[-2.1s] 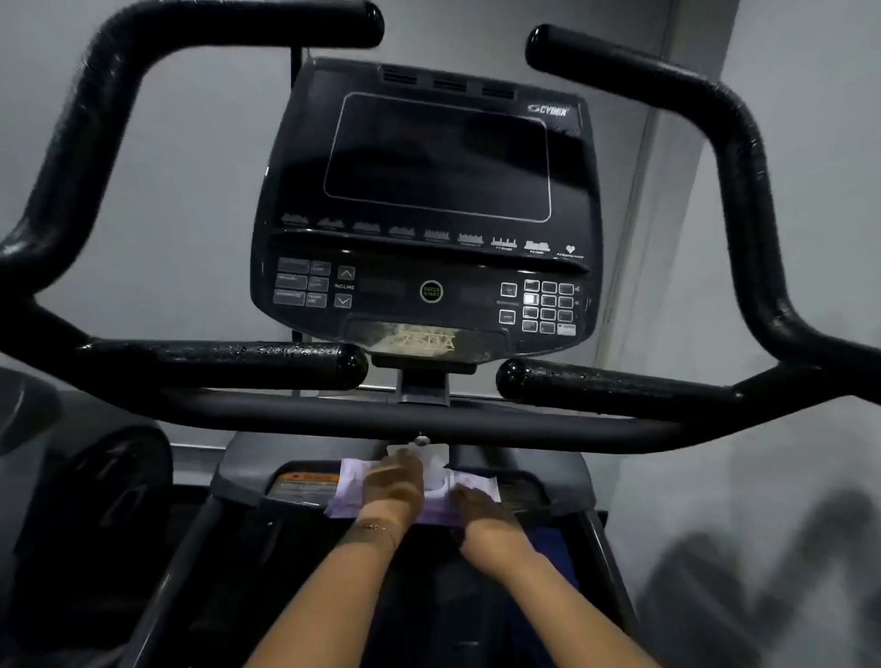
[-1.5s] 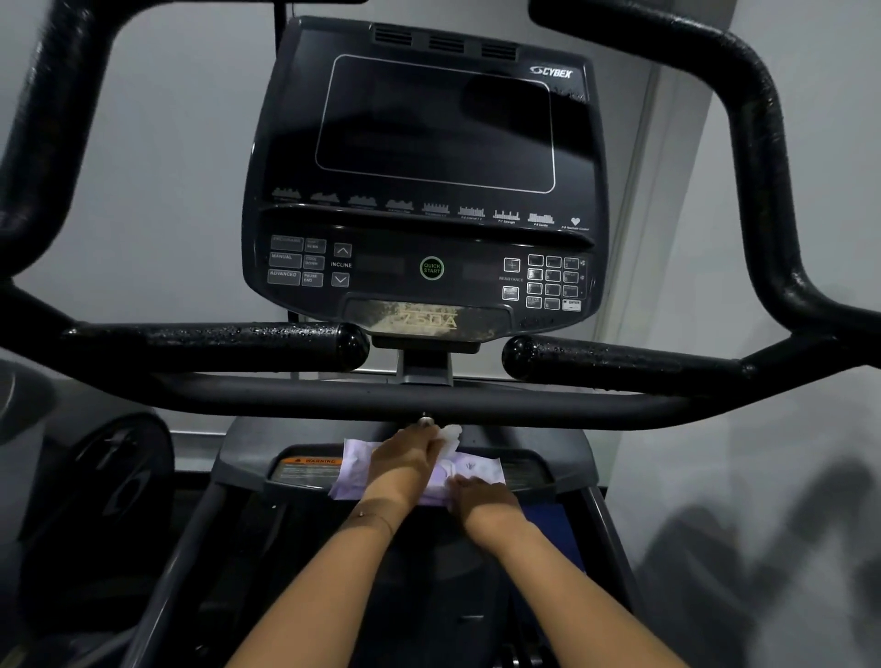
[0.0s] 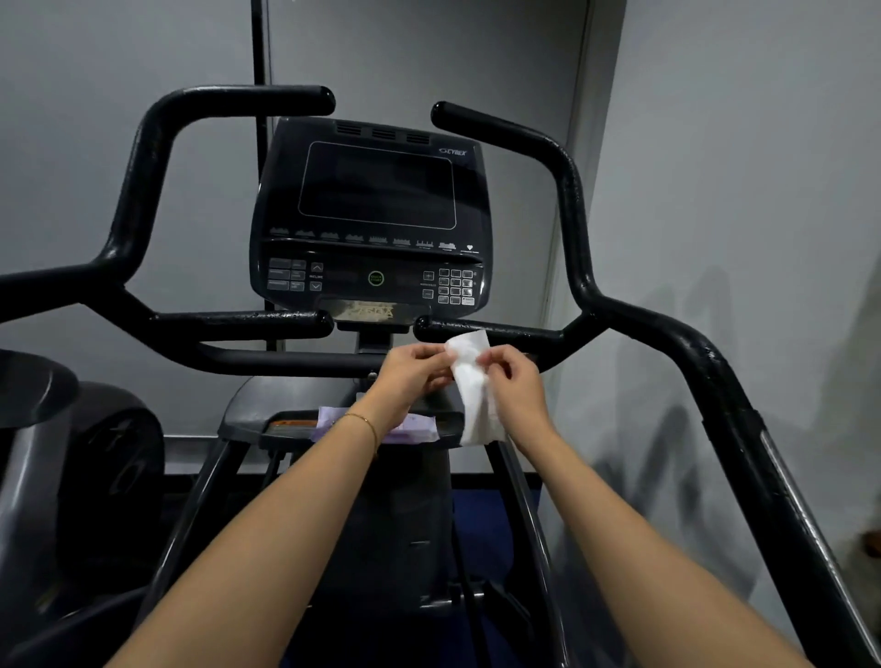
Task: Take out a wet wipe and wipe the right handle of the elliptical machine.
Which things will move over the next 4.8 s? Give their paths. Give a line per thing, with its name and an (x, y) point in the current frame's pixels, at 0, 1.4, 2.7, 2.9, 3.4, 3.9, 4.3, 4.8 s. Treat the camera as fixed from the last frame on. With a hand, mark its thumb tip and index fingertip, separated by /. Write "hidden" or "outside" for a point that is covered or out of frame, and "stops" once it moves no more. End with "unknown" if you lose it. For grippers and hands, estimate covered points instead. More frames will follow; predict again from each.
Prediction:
white wet wipe: (474, 386) (443, 318) (487, 324) (482, 324) (503, 329) (524, 331) (508, 324) (517, 326)
left hand: (453, 357)/(455, 353) (425, 335)/(422, 311) (429, 325)/(425, 307) stops
right hand: (490, 366)/(477, 357) (466, 348)/(452, 322) (512, 349)/(488, 324) (503, 348)/(484, 326) (528, 356)/(505, 329) (538, 356)/(522, 329) (531, 338)/(509, 310) (540, 329)/(521, 324)

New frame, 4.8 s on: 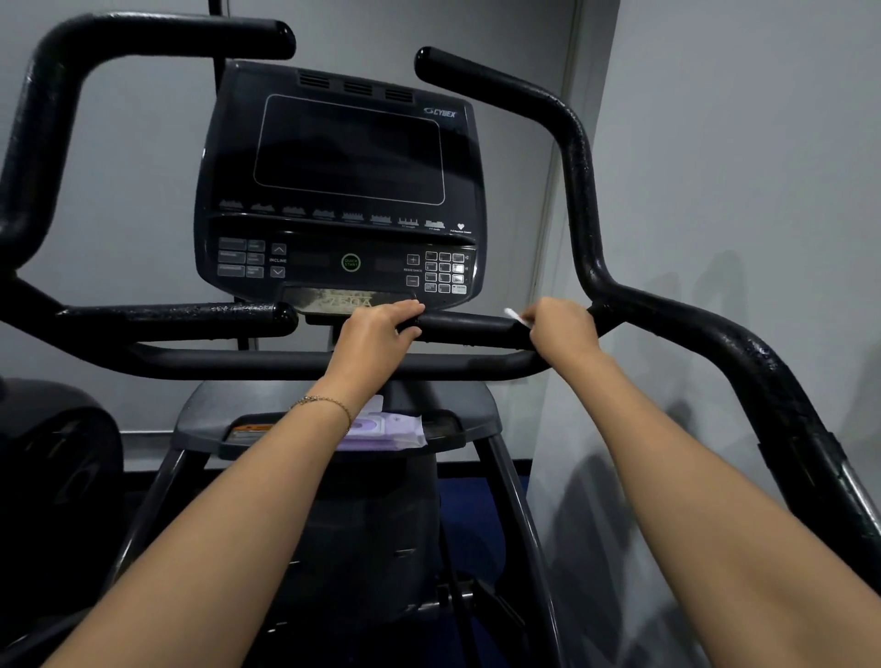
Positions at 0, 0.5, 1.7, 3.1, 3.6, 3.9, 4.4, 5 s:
white wet wipe: (518, 318) (490, 317) (515, 319) (414, 307) (432, 341) stops
left hand: (415, 326)/(417, 297) (415, 326)/(419, 299) (410, 329)/(418, 300) (405, 332)/(400, 313) (415, 302)/(415, 306) (393, 307)/(423, 294) (407, 302)/(413, 301) (417, 307)/(423, 288)
right hand: (544, 321)/(521, 315) (519, 319)/(493, 307) (547, 326)/(522, 316) (440, 319)/(421, 298) (442, 304)/(432, 276) (494, 333)/(487, 306) stops

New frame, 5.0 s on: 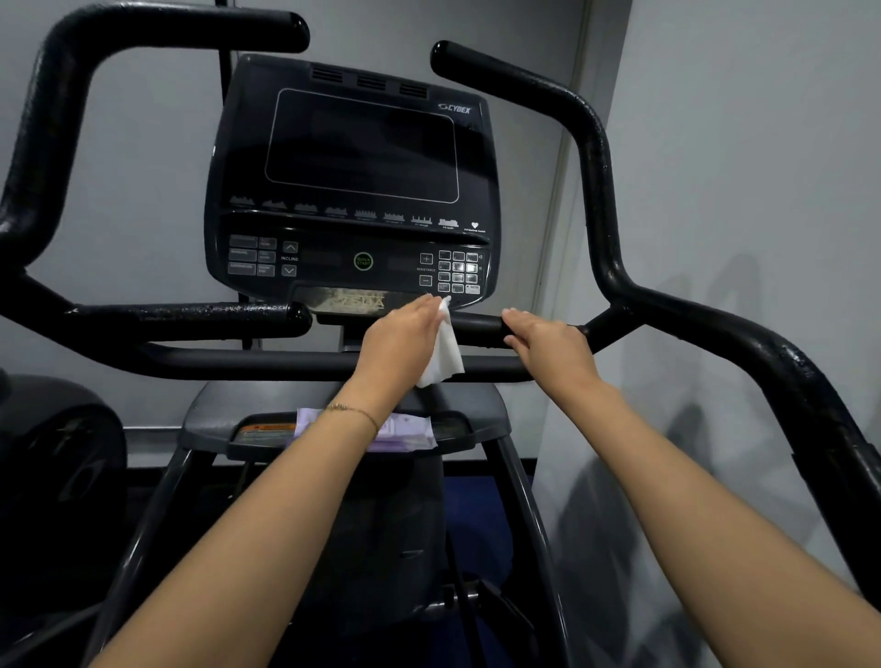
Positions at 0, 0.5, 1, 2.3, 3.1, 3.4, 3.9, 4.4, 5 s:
white wet wipe: (443, 347) (444, 340) (455, 338) (515, 349) (544, 353) (536, 356) (563, 400) (529, 385) (537, 363)
left hand: (434, 308)/(438, 288) (443, 295)/(429, 314) (467, 299)/(444, 321) (429, 319)/(429, 300) stops
right hand: (509, 333)/(503, 303) (509, 331)/(504, 301) (504, 325)/(503, 307) (531, 337)/(523, 321) (542, 360)/(533, 351) (534, 362)/(527, 352) (564, 380)/(563, 367) (530, 378)/(524, 378) (542, 364)/(542, 355)

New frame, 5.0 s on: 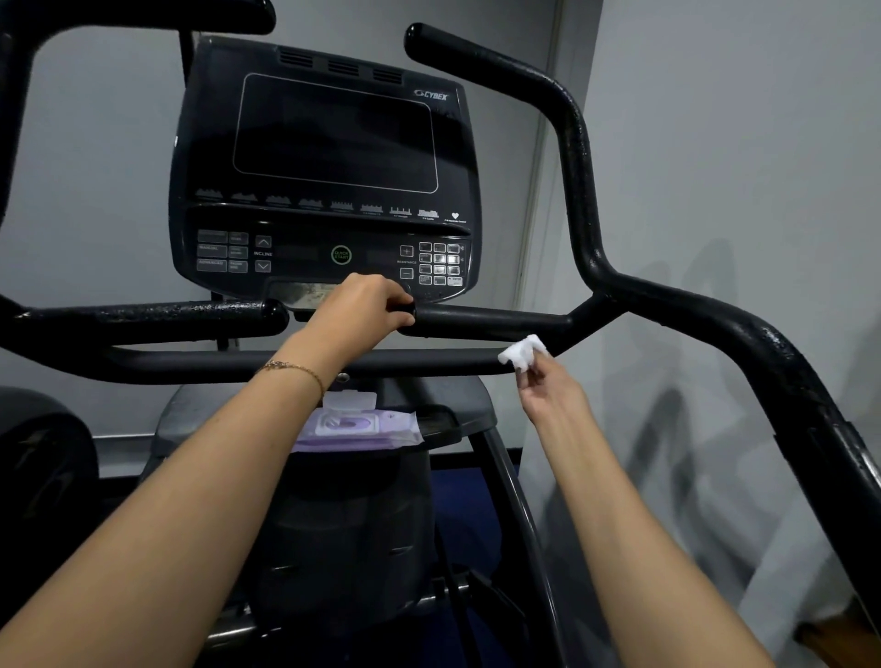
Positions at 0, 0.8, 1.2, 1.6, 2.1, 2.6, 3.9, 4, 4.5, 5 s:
white wet wipe: (522, 354) (458, 356) (428, 353) (496, 360) (482, 318) (493, 306) (543, 315) (531, 316) (500, 266) (516, 205)
left hand: (411, 313)/(411, 292) (411, 314)/(411, 294) (410, 314)/(410, 294) (412, 312)/(410, 292) (414, 312)/(410, 290) (412, 314)/(409, 292) (427, 319)/(405, 304) (428, 319)/(407, 306) (454, 274)/(460, 246) (506, 197)/(503, 200)
right hand: (527, 355)/(527, 346) (459, 349)/(461, 349) (430, 349)/(425, 349) (512, 340)/(512, 335) (484, 318)/(486, 306) (499, 302)/(501, 306) (547, 309)/(549, 324) (536, 312)/(540, 326) (509, 251)/(504, 257) (528, 188)/(516, 195)

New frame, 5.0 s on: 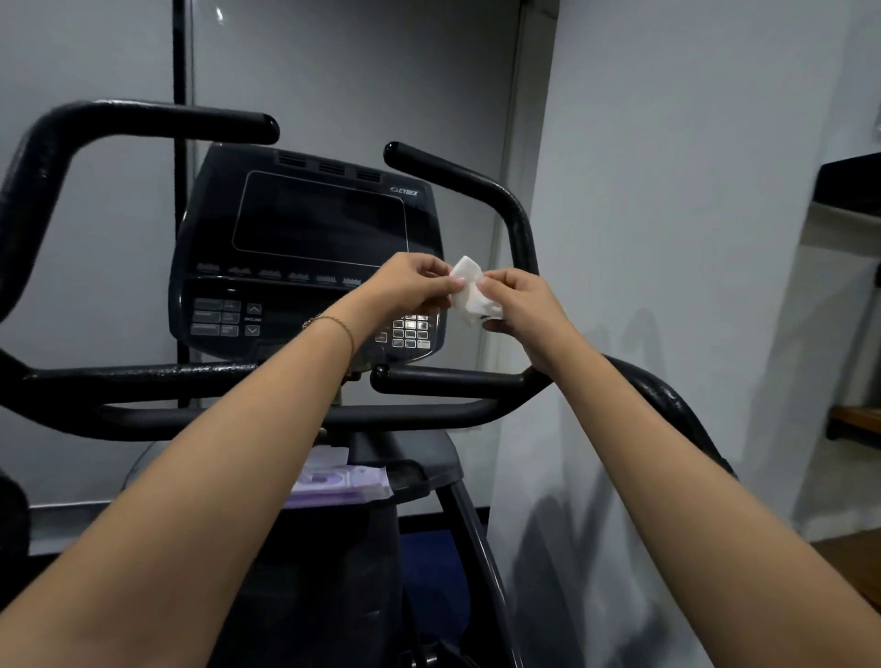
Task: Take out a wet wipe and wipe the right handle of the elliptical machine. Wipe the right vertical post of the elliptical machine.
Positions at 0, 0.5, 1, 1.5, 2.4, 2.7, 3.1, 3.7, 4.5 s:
white wet wipe: (471, 289) (425, 211) (473, 156) (421, 150) (438, 155) (450, 161) (473, 174) (498, 191) (513, 208)
left hand: (463, 283)/(461, 285) (423, 200)/(418, 200) (378, 163)/(394, 132) (375, 164)/(397, 130) (387, 159)/(409, 126) (393, 162)/(407, 129) (395, 161)/(403, 135) (419, 174)/(437, 139) (415, 176)/(434, 143)
right hand: (479, 277)/(471, 282) (422, 209)/(422, 207) (477, 149)/(475, 142) (435, 161)/(424, 139) (438, 170)/(429, 142) (451, 179)/(439, 151) (479, 194)/(460, 169) (502, 213)/(492, 179) (525, 228)/(512, 206)

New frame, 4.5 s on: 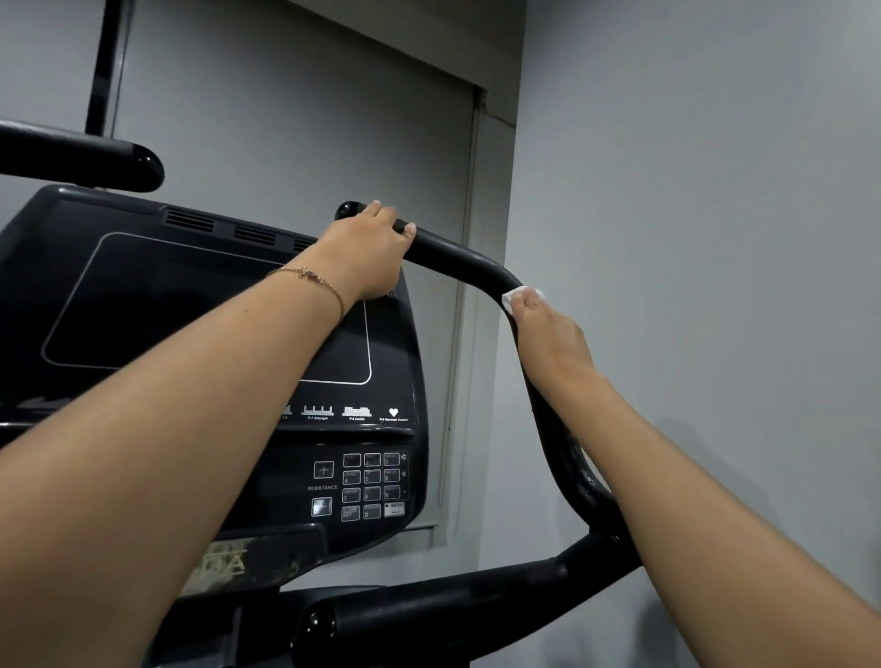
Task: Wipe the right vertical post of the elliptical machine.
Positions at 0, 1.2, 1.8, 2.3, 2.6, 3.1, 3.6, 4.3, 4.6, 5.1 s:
white wet wipe: (520, 298) (537, 354) (540, 364) (551, 410) (550, 410) (575, 452) (560, 417) (513, 353) (495, 328) (467, 290)
left hand: (383, 251)/(410, 208) (464, 288)/(495, 252) (482, 300)/(489, 265) (478, 307)/(497, 264) (477, 311)/(496, 263) (469, 313)/(495, 266) (478, 304)/(496, 264) (380, 230)/(376, 221) (366, 228)/(383, 221) (346, 212)/(379, 202)
right hand: (541, 325)/(518, 295) (553, 390)/(530, 353) (572, 391)/(533, 371) (587, 417)/(526, 415) (549, 456)/(546, 412) (568, 493)/(583, 446) (577, 428)/(573, 406) (540, 440)/(552, 434) (532, 457)/(532, 433) (462, 302)/(469, 281)

